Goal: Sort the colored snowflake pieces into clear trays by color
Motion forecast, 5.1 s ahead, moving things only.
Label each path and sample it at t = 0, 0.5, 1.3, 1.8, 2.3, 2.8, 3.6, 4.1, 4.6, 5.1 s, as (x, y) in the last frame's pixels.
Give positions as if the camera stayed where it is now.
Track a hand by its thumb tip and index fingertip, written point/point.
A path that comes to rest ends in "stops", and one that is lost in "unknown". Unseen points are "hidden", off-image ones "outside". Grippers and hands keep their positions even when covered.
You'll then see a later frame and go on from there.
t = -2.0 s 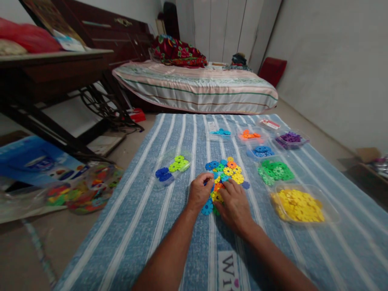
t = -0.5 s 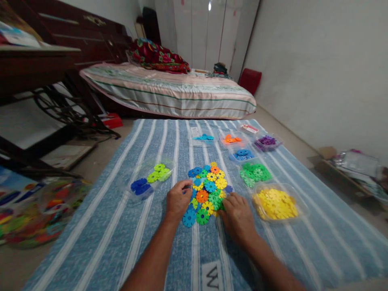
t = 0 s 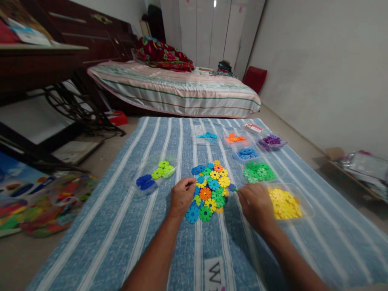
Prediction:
yellow snowflake piece: (210, 205) (210, 205) (214, 207) (289, 197) hidden hidden hidden hidden hidden hidden
green snowflake piece: (218, 197) (218, 197) (218, 197) (218, 197) (218, 197) (218, 197) (218, 197) (218, 197) (214, 202) (220, 205)
right hand: (242, 190)/(239, 197) (223, 205)/(219, 201) (218, 207)/(217, 209) (281, 193)/(282, 193) (207, 220)/(207, 210) (207, 217)/(204, 215) (243, 183)/(241, 181) (217, 205)/(217, 197) (213, 207)/(214, 200) (223, 200)/(219, 201)

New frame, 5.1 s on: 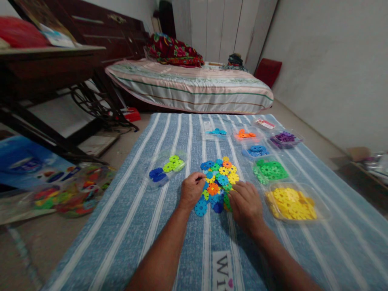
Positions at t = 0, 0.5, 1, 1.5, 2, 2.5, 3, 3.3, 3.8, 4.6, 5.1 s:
light blue snowflake piece: (222, 180) (222, 180) (222, 180) (222, 178) (217, 149) hidden hidden hidden hidden hidden hidden
light blue snowflake piece: (201, 207) (201, 207) (201, 207) (201, 207) (201, 207) (201, 207) (201, 207) (203, 196) hidden hidden hidden
left hand: (203, 179)/(206, 177) (203, 179)/(206, 177) (202, 178)/(205, 176) (203, 179)/(206, 178) (201, 180)/(205, 178) (202, 179)/(206, 178) (201, 178)/(205, 176) (201, 178)/(204, 175) (199, 178)/(203, 175) (197, 170)/(199, 170) (197, 169)/(198, 170)
right hand: (232, 195)/(227, 195) (235, 185)/(234, 182) (222, 183)/(222, 184) (228, 178)/(225, 183) (222, 146)/(222, 155) (212, 152)/(211, 156) (200, 216)/(197, 204) (205, 199)/(205, 202) (221, 127)/(222, 129) (192, 196)/(194, 185) (205, 180)/(206, 185)

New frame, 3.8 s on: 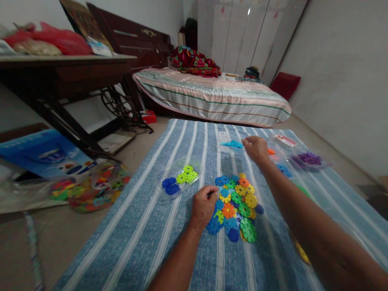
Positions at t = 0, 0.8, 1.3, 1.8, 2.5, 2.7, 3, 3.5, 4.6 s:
blue snowflake piece: (218, 205) (218, 205) (224, 204) (278, 172) hidden hidden hidden hidden hidden
blue snowflake piece: (213, 226) (213, 226) (213, 226) (213, 226) (214, 230) (231, 226) (277, 171) hidden hidden
lime green snowflake piece: (219, 216) (219, 216) (219, 216) (219, 216) (219, 216) (219, 216) (219, 216) (219, 216) (221, 225)
left hand: (215, 193)/(219, 191) (214, 185)/(215, 184) (215, 184)/(215, 185) (216, 187)/(217, 187) (217, 187)/(219, 188) (217, 188)/(218, 188) (217, 188)/(218, 188) (217, 190)/(219, 191) (214, 221)/(213, 223)
right hand: (242, 140)/(242, 142) (206, 213)/(209, 200) (223, 198)/(223, 203) (279, 165)/(278, 167) (214, 232)/(212, 226) (226, 218)/(224, 221) (279, 165)/(278, 169) (242, 201)/(238, 197) (251, 193)/(247, 193)

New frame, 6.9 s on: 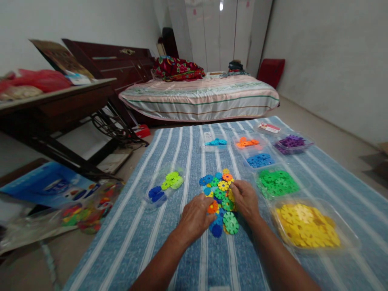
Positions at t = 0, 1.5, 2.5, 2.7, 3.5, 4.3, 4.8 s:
orange snowflake piece: (213, 207) (236, 144) hidden hidden hidden hidden hidden
orange snowflake piece: (227, 177) (227, 177) (227, 177) (227, 178) (239, 141) hidden hidden
small yellow snowflake piece: (226, 171) (226, 171) (226, 171) (226, 171) (226, 171) (224, 170) (261, 185)
left hand: (213, 216)/(215, 209) (234, 144)/(236, 143) (226, 180)/(223, 177) (224, 178)/(222, 178) (237, 138)/(238, 140) (222, 172)/(222, 172) (257, 184)/(257, 181)

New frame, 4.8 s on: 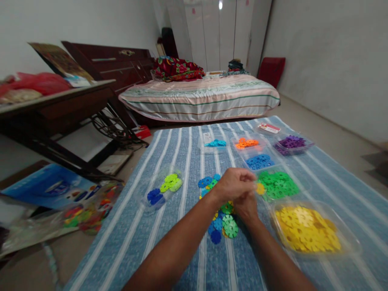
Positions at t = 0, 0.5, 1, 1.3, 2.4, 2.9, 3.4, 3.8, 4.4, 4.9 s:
light blue snowflake piece: (201, 225) (201, 225) (201, 225) (201, 225) (201, 225) (201, 225) (203, 228) (200, 213) hidden hidden
left hand: (255, 187)/(255, 184) (198, 206)/(199, 208) (197, 229)/(198, 221) (197, 228)/(199, 221) (247, 161)/(244, 159) (204, 216)/(203, 220) (204, 231)/(204, 231) (202, 218)/(200, 220) (215, 137)/(210, 138) (199, 198)/(198, 200)

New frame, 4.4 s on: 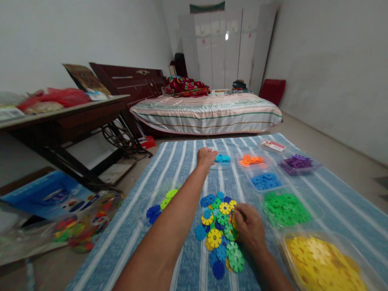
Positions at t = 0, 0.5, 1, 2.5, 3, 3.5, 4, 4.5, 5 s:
small light blue snowflake piece: (207, 214) (207, 214) (207, 214) (207, 214) (207, 214) (206, 218) (206, 219) (205, 214) (211, 200)
left hand: (221, 153)/(217, 154) (203, 219)/(201, 221) (201, 240)/(201, 235) (215, 158)/(215, 154) (206, 210)/(208, 213) (206, 223)/(206, 220) (210, 225)/(206, 220) (208, 219)/(205, 216) (211, 200)/(207, 202)

